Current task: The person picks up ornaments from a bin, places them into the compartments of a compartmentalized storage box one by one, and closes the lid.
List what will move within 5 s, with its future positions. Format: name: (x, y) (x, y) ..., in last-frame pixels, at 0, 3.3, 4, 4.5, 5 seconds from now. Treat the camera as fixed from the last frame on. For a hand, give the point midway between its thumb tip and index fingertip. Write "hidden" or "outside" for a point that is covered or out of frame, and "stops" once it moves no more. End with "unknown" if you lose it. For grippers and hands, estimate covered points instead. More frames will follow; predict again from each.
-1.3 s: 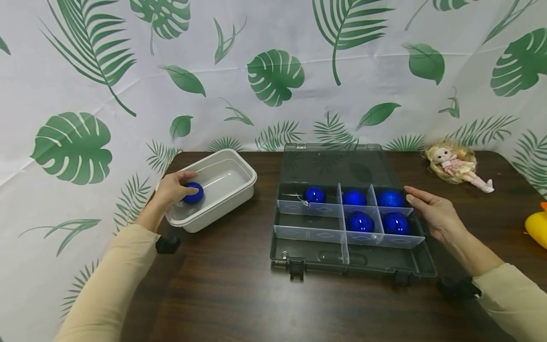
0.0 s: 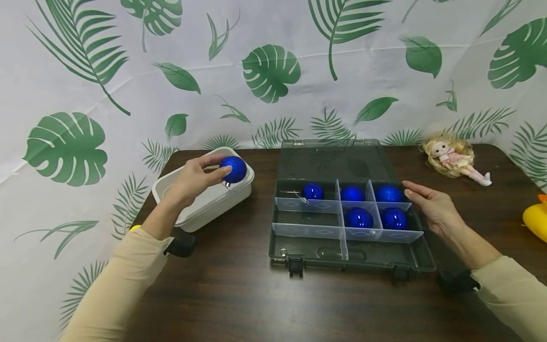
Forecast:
matte blue ball ornament: (233, 170) (314, 208) stops
left hand: (232, 164) (285, 170) (281, 150) (280, 154) (281, 155)

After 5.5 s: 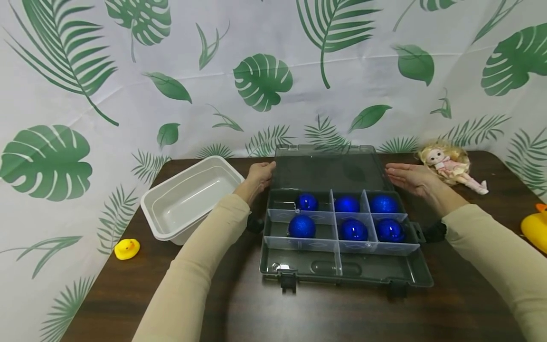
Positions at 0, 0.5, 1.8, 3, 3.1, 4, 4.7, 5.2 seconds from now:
translucent gray storage box lid: (328, 169) (330, 158) (338, 134) (345, 188) (343, 195) (339, 212) (337, 210) (336, 207)
left hand: (277, 163) (276, 155) (272, 133) (263, 179) (262, 186) (274, 223) stops
right hand: (390, 167) (392, 159) (407, 139) unknown

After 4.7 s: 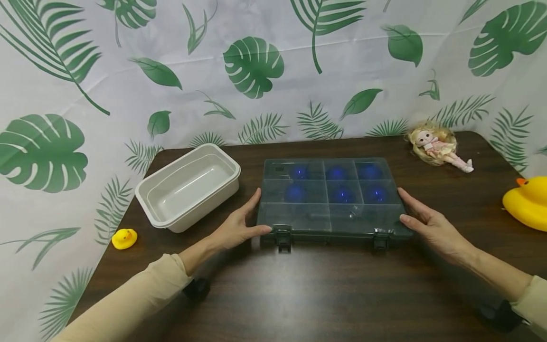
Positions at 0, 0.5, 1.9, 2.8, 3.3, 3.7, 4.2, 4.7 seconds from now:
right hand: (402, 203) (400, 199) (397, 196) (413, 184) (371, 207) (322, 234) (297, 239) (291, 239)

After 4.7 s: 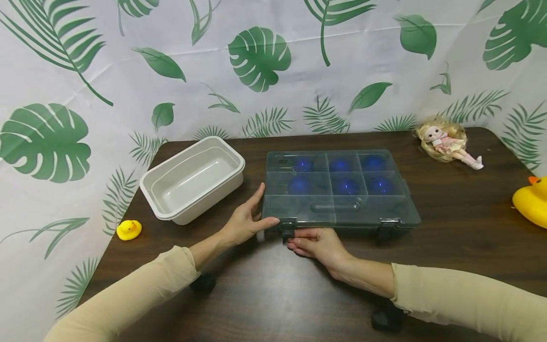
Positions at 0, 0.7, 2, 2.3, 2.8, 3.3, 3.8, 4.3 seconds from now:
left hand: (273, 201) (273, 201) (275, 203) (274, 202) (337, 204) (387, 220) (385, 222) unknown
right hand: (296, 237) (291, 234) (291, 231) (305, 237) (359, 251) (396, 246) stops

